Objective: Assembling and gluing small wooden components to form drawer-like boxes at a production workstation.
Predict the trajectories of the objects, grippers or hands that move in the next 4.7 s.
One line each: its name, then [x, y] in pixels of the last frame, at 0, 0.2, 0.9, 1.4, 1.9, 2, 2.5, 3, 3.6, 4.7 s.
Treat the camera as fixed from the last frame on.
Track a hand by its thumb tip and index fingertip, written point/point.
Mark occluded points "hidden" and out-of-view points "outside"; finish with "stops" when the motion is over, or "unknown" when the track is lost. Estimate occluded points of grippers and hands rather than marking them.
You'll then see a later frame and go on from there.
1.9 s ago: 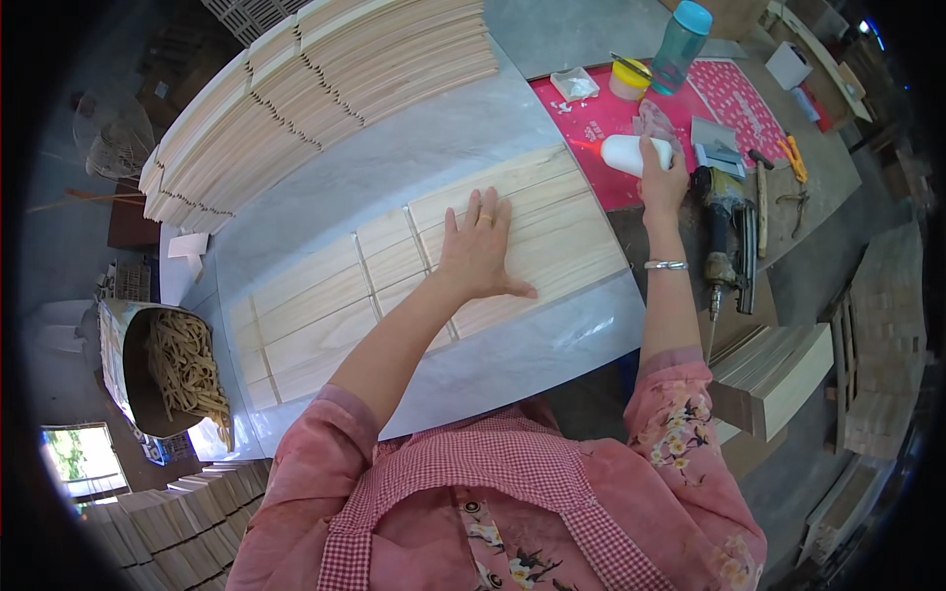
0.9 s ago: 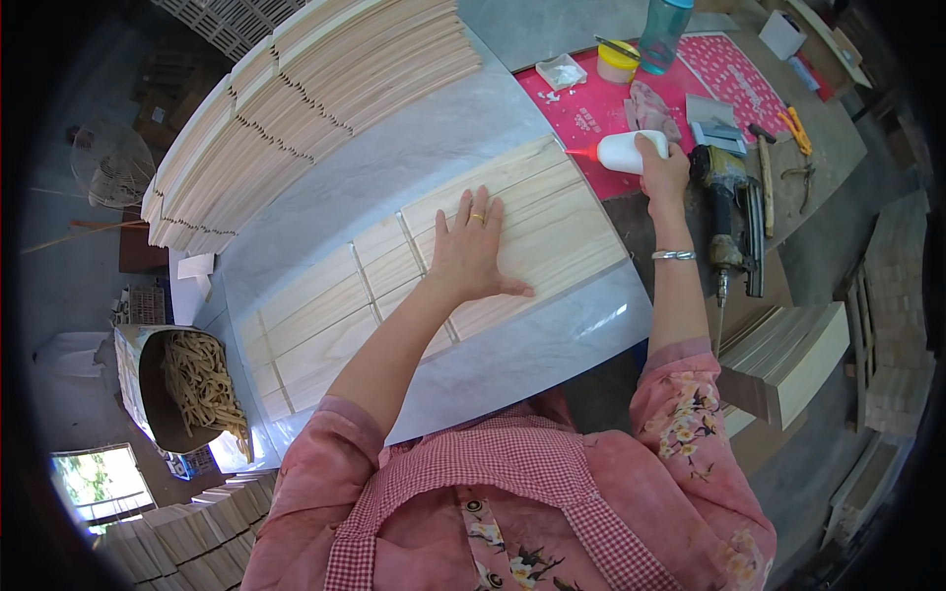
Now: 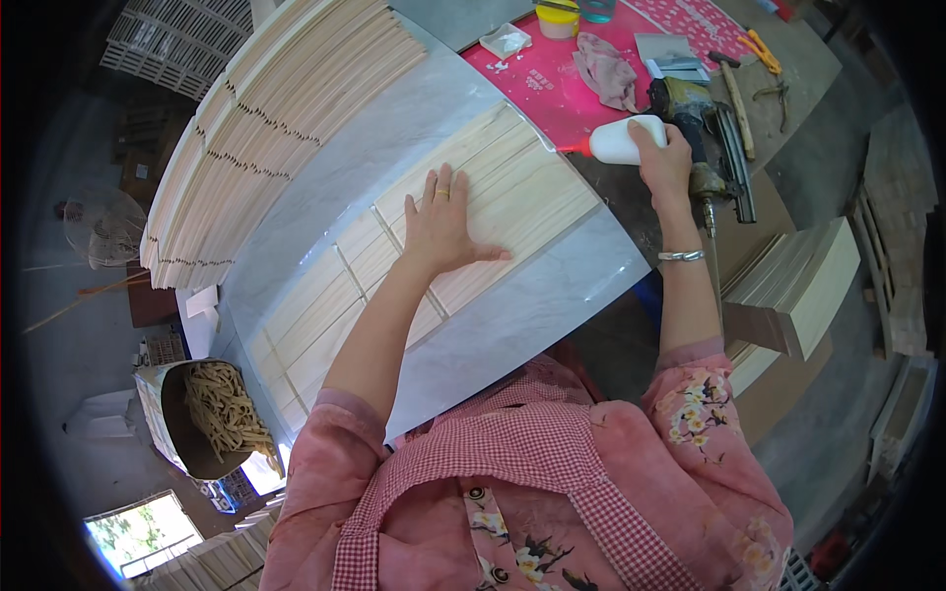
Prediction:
white glue bottle with red nozzle: [622, 140] [627, 147] [662, 189] [618, 142] [590, 116] [586, 111] [560, 89] [599, 120] [349, 293] [313, 384]
right hand: [635, 128]/[646, 134] [639, 134]/[651, 140] [673, 176]/[684, 176] [627, 130]/[643, 133] [598, 103]/[617, 107] [593, 98]/[613, 104] [567, 74]/[587, 84] [615, 105]/[621, 111] [351, 282]/[366, 259] [311, 381]/[320, 355]

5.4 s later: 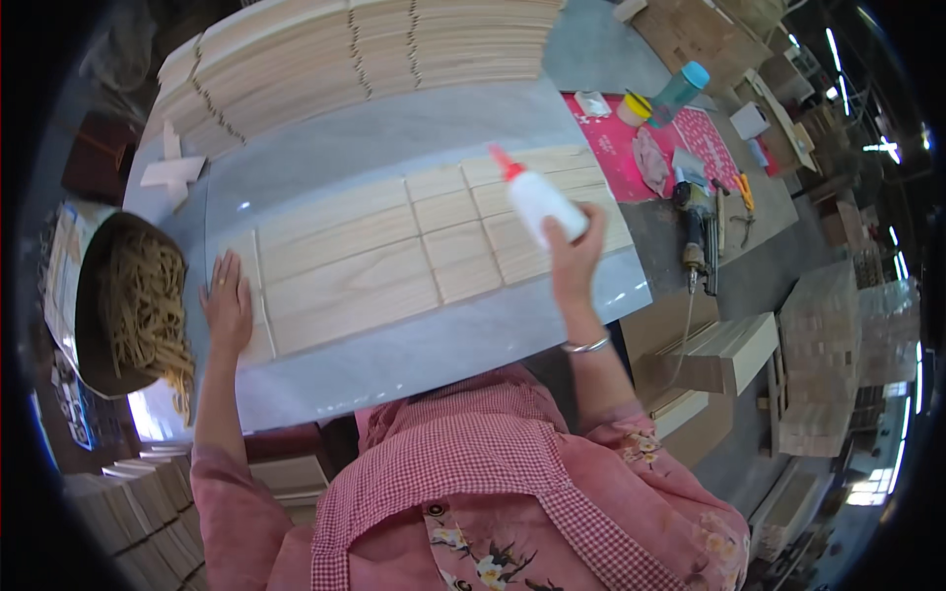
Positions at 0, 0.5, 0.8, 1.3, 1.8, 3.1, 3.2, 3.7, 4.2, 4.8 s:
white glue bottle with red nozzle: [542, 205] [621, 122] [615, 127] stops
grooved wooden strip (foldable box frame): [451, 284] [451, 284] [451, 284] [430, 233] [447, 260] [401, 296] [406, 296] [409, 299] [409, 293] [430, 290]
grooved wooden strip: [438, 248] [438, 248] [438, 248] [430, 195] stops
grooved wooden strip: [427, 216] [427, 216] [427, 216] [431, 163] [421, 168] stops
left hand: [243, 284]/[235, 257] [341, 340]/[318, 280] [340, 344]/[317, 291] [325, 290]/[306, 245] [233, 324]/[232, 296] [322, 325]/[326, 288] [328, 323]/[330, 288] [346, 323]/[331, 285] [349, 380]/[314, 303] [362, 360]/[335, 285]
right hand: [549, 221]/[571, 209] [620, 133]/[638, 128] [571, 230]/[577, 191] [538, 234]/[542, 206] [568, 247]/[566, 235] [453, 313]/[458, 303] [450, 318]/[456, 307] [451, 319]/[458, 304] [520, 294]/[512, 216] [545, 295]/[521, 221]

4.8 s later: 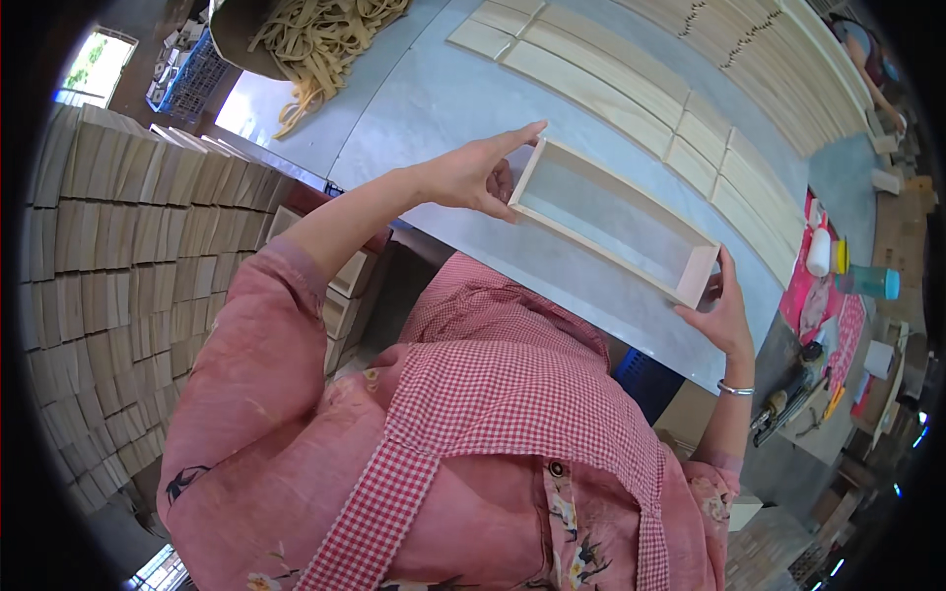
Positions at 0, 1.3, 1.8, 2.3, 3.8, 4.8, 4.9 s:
grooved wooden strip (foldable box frame): [615, 222] [625, 228] [586, 228] [603, 221] [619, 223] [608, 216] [609, 219]
tan rubber band: hidden hidden [359, 63] [475, 104] [552, 145] [625, 280] [626, 280]
tan rubber band: hidden hidden hidden [418, 129] [522, 123] stops
left hand: [508, 220]/[544, 141] [534, 221]/[569, 155] [538, 237]/[565, 199] [525, 225]/[570, 164] [515, 220]/[546, 140] [505, 218]/[532, 141] [505, 217]/[532, 140]
right hand: [681, 315]/[717, 244] [555, 240]/[529, 214] [364, 88]/[363, 79] [519, 101]/[523, 92] [544, 153]/[537, 147] [705, 326]/[719, 300] [707, 317]/[721, 289]

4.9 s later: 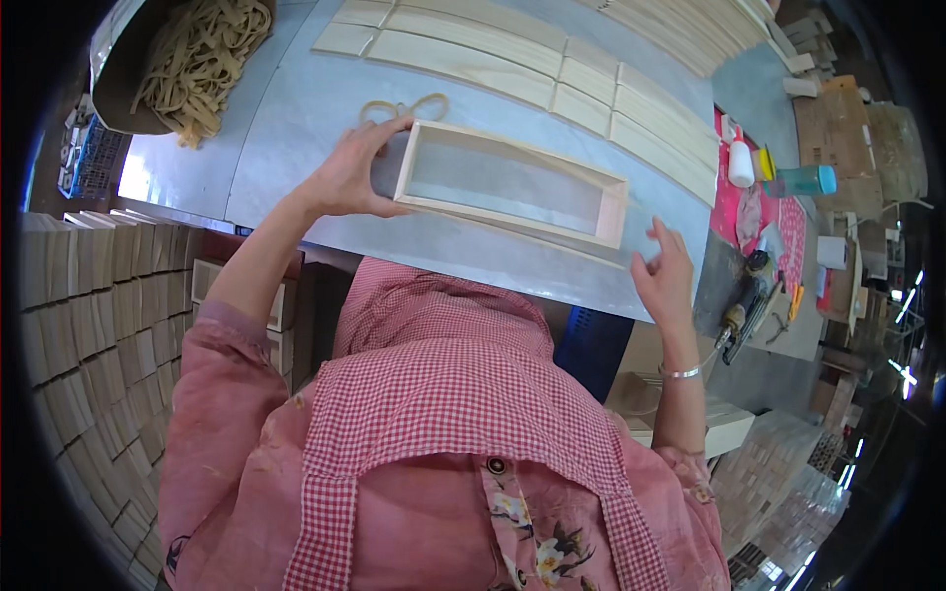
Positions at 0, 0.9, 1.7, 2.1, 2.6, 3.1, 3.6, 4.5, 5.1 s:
grooved wooden strip (foldable box frame): [511, 185] [516, 186] [525, 195] [511, 185] [521, 186] [520, 186] [533, 195] [547, 193] [540, 190]
tan rubber band: [541, 241] [506, 222] [509, 227] [503, 222] [506, 229] [506, 230] [514, 233] hidden hidden
tan rubber band: [404, 109] [404, 109] [422, 115] [260, 74] stops
left hand: [402, 210]/[413, 127] [401, 182]/[404, 183] [378, 126]/[380, 112] [308, 117]/[291, 96] [396, 196]/[399, 181] [389, 201]/[401, 183] [395, 196]/[400, 164] [399, 209]/[401, 166] [401, 208]/[401, 170]
right hand: [636, 256]/[644, 225] [614, 240]/[621, 205] [622, 238]/[625, 219] [625, 245]/[622, 239] [611, 254]/[615, 250] [612, 255]/[612, 232] [620, 250]/[628, 218] [736, 173]/[754, 176] [726, 171]/[740, 180]

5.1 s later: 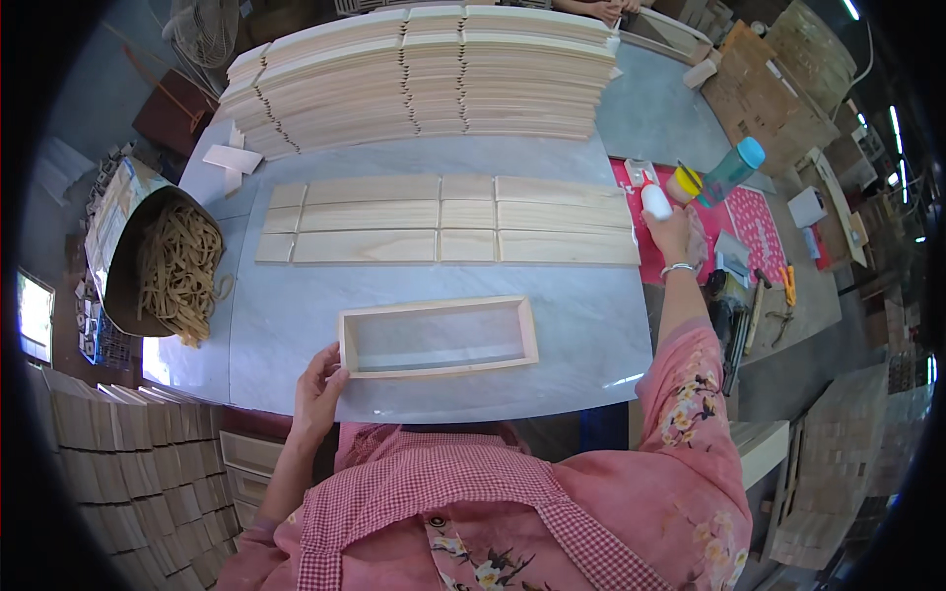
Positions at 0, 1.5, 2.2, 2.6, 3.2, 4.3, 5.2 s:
white glue bottle with red nozzle: [655, 201] [430, 356] [443, 314] [510, 316] [592, 317] [627, 358] [570, 370]
grooved wooden strip (foldable box frame): [438, 337] [443, 334] [444, 340] [441, 337] [452, 335] [460, 333] [452, 340]
left hand: [348, 376]/[342, 345] [392, 372]/[376, 336] [369, 357]/[364, 328] [372, 320]/[376, 307] [370, 312]/[377, 303] [366, 307]/[375, 299] [362, 336]/[366, 322]
right hand: [654, 212]/[673, 211] [449, 362]/[460, 316] [454, 321]/[475, 279] [520, 321]/[546, 284] [601, 321]/[628, 294] [637, 359]/[662, 334] [581, 371]/[602, 340]

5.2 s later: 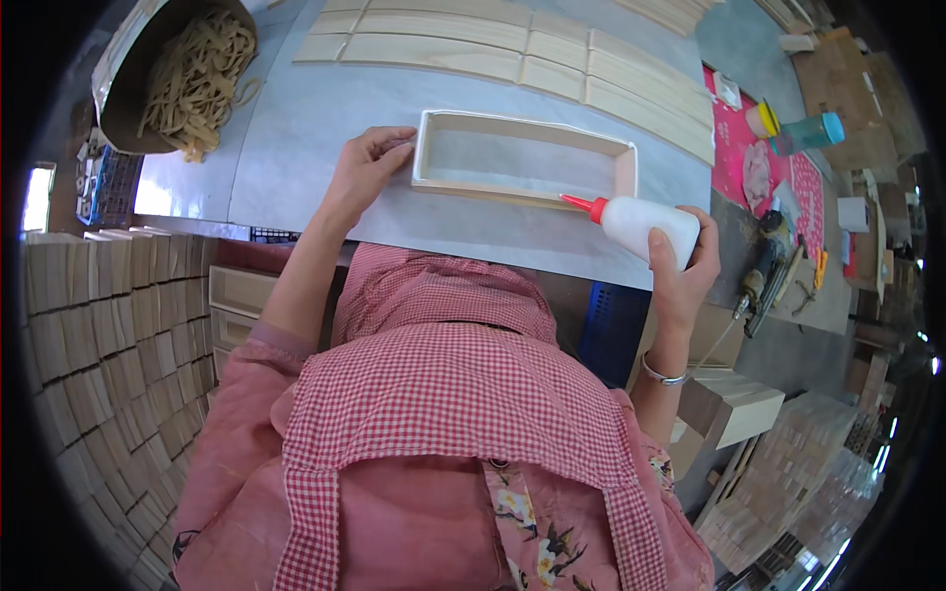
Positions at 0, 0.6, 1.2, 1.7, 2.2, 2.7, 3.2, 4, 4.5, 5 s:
white glue bottle with red nozzle: [646, 229] [534, 184] [704, 182] [746, 152] [737, 142] stops
grooved wooden strip (foldable box frame): [525, 160] [513, 149] [526, 158] [533, 169] [515, 164] [525, 164] [533, 163] [518, 186] [514, 193] [516, 196]
thin rectangular wooden panel: [749, 415] [749, 415] [749, 415] [749, 415] [749, 415] [751, 419] [780, 212] [510, 152] [515, 153] [527, 156]
left hand: [404, 150]/[411, 136] [366, 169]/[371, 153] [407, 177]/[414, 171] [398, 186]/[399, 188] [382, 173]/[391, 168] [394, 163]/[400, 165] [402, 188]/[404, 166] [422, 189]/[417, 175] stops
right hand: [653, 236]/[678, 211] [544, 191]/[571, 152] [708, 204]/[732, 187] [737, 162]/[754, 172] [780, 223]/[797, 234] [743, 405]/[733, 428] [746, 297]/[785, 260] [602, 198]/[577, 129] [586, 198]/[572, 136] [578, 192]/[571, 132]

